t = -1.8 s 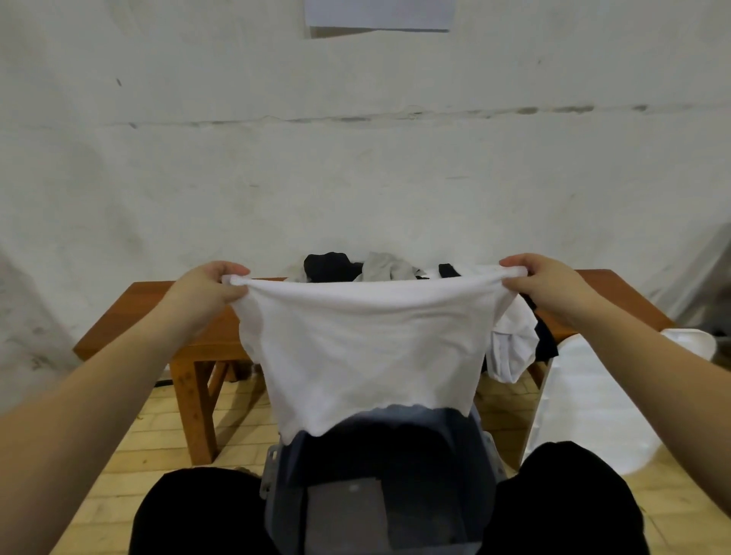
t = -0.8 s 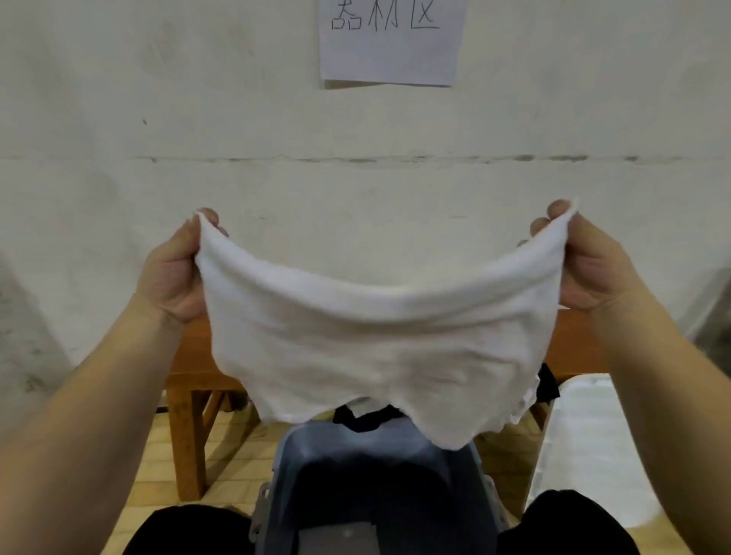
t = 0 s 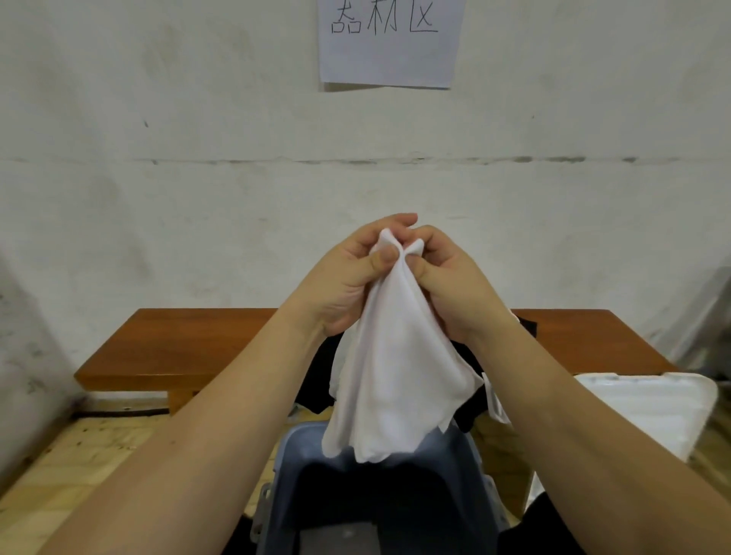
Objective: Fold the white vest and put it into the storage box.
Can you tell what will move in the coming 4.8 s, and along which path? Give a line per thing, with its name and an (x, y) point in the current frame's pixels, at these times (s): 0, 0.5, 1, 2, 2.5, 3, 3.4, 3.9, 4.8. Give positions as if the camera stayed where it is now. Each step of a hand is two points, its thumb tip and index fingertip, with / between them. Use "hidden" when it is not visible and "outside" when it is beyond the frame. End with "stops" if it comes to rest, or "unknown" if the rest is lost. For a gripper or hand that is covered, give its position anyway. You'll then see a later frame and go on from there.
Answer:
white vest: (396, 355) (405, 399) (419, 327) (369, 303) (371, 315) (372, 349) (373, 356) (372, 358) (408, 353)
left hand: (414, 245)/(418, 234) (385, 256)/(375, 249) (340, 335)/(336, 344) (311, 235)/(314, 236) (329, 252)/(332, 254) (325, 371)/(330, 368) (336, 378)/(322, 380) (337, 380)/(329, 389) (384, 318)/(390, 322)
right hand: (388, 253)/(394, 252) (398, 266)/(404, 260) (429, 243)/(440, 241) (431, 228)/(429, 226) (414, 247)/(411, 248) (426, 385)/(423, 381) (411, 382)/(418, 375) (403, 377)/(407, 387) (416, 386)/(408, 395)

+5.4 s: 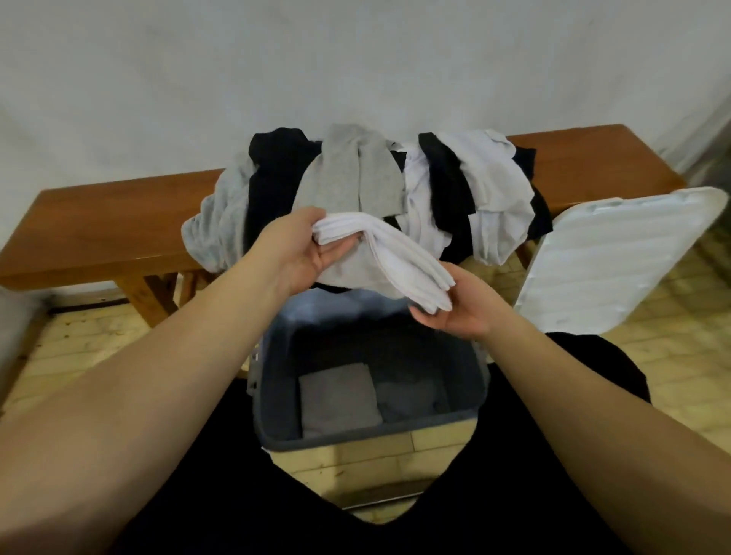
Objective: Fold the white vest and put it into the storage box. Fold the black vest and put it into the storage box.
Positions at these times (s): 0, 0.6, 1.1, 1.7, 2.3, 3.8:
white vest: (386, 252) (390, 334) (393, 338) (400, 384) (392, 369) (392, 369)
black vest: (275, 183) (275, 183) (275, 183) (275, 183) (275, 183) (253, 151)
gray vest: (352, 192) (352, 192) (352, 192) (352, 192) (352, 192) (340, 168)
left hand: (328, 218)/(341, 223) (350, 327)/(355, 332) (364, 337)/(358, 347) (369, 413)/(366, 419) (372, 351)/(369, 356) (197, 122)/(211, 126)
right hand: (426, 269)/(413, 268) (432, 332)/(430, 331) (431, 336)/(431, 330) (431, 390)/(440, 390) (399, 345)/(402, 352) (299, 193)/(312, 167)

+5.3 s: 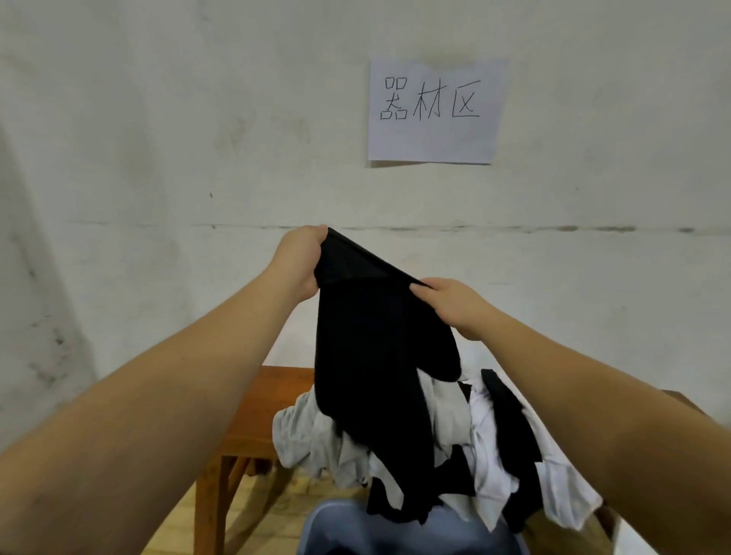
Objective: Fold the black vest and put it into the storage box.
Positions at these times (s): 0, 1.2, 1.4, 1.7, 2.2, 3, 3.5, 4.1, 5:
black vest: (375, 349) (389, 368) (391, 380) (435, 433) (444, 416) (389, 429) (426, 435) (445, 414) (419, 428)
left hand: (331, 233)/(341, 238) (276, 276)/(279, 280) (290, 293)/(293, 295) (456, 383)/(423, 396) (400, 342)/(412, 350) (415, 336)/(407, 389) (429, 339)/(407, 319) (374, 373)/(379, 376) (354, 277)/(353, 267)
right hand: (413, 283)/(405, 294) (508, 296)/(503, 304) (490, 280)/(477, 282) (454, 266)/(448, 265) (470, 312)/(464, 311) (444, 295)/(437, 284) (446, 311)/(412, 265) (503, 261)/(497, 261) (524, 265)/(515, 267)

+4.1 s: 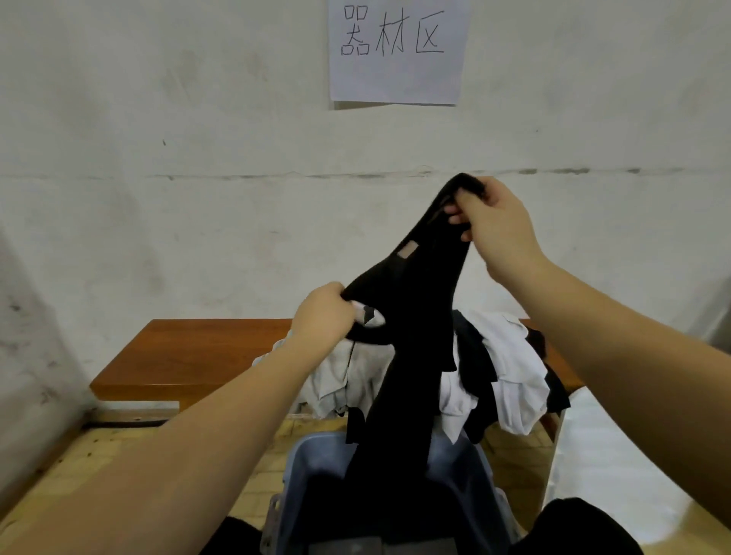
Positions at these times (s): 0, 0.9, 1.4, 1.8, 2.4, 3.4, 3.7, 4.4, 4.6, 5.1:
black vest: (411, 343) (388, 355) (388, 387) (392, 383) (354, 379) (396, 390) (396, 380) (383, 397) (378, 419) (376, 391)
left hand: (342, 306)/(347, 308) (316, 209)/(315, 200) (355, 227)/(362, 215) (373, 248)/(385, 245) (340, 240)/(349, 232) (355, 263)/(354, 276) (411, 387)/(369, 333) (318, 295)/(323, 304) (281, 298)/(285, 310) (242, 312)/(239, 317)
right hand: (459, 189)/(453, 189) (479, 193)/(471, 195) (412, 202)/(413, 210) (383, 217)/(380, 230) (376, 400)/(382, 395) (398, 326)/(385, 323) (416, 291)/(400, 288) (459, 297)/(451, 300) (490, 303)/(483, 311) (506, 306)/(505, 310)

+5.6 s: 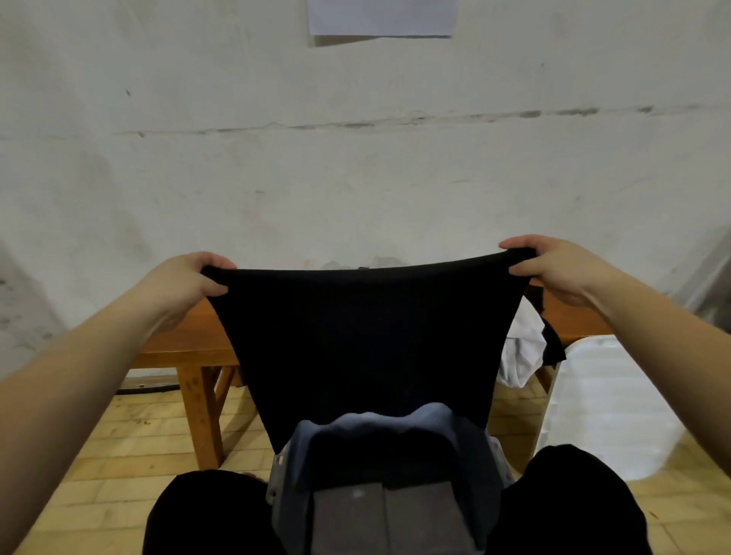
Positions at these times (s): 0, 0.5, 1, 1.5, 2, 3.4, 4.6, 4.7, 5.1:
black vest: (368, 338) (364, 301) (375, 325) (384, 324) (389, 322) (369, 315) (377, 310) (378, 316) (378, 326)
left hand: (218, 291)/(235, 276) (192, 235)/(209, 230) (196, 204)/(226, 196) (383, 188)/(408, 179) (390, 196)/(393, 206) (312, 233)/(316, 240) (329, 290)/(339, 286) (331, 334)/(341, 327) (333, 354)/(324, 349)
right hand: (513, 273)/(497, 252) (517, 224)/(517, 225) (532, 149)/(507, 166) (390, 202)/(393, 182) (386, 223)/(376, 175) (442, 232)/(443, 245) (437, 296)/(427, 288) (439, 336)/(428, 325) (426, 361)/(422, 341)

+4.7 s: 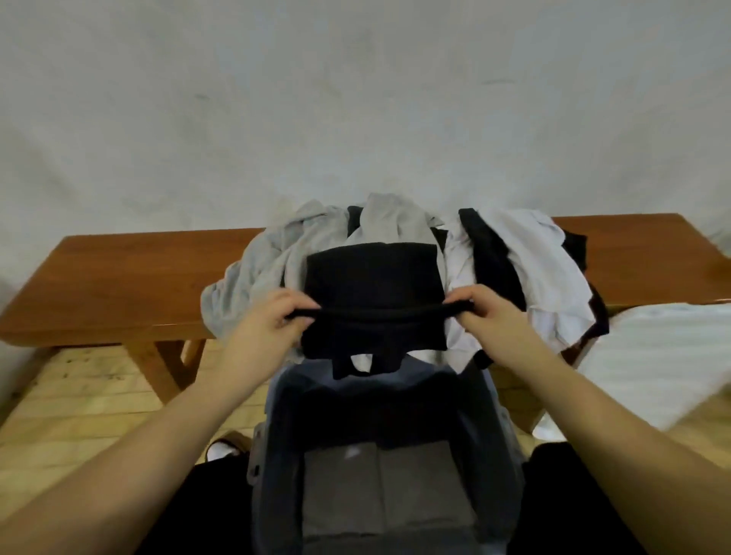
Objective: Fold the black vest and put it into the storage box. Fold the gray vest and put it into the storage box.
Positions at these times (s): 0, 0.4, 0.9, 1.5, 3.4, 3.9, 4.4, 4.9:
black vest: (375, 298) (373, 302) (372, 308) (421, 361) (341, 481) (352, 487) stops
gray vest: (391, 222) (391, 222) (391, 222) (391, 222) (391, 222) (391, 222) (391, 222) (389, 263)
left hand: (307, 320)/(321, 310) (313, 337)/(302, 328) (328, 334)/(331, 330) (374, 299)/(385, 307) unknown
right hand: (459, 319)/(444, 306) (437, 344)/(432, 318) (417, 322)/(419, 326) (450, 370)/(424, 375) (392, 516)/(398, 512) (398, 462)/(402, 472) (469, 338)/(465, 343) (426, 306)/(423, 285)

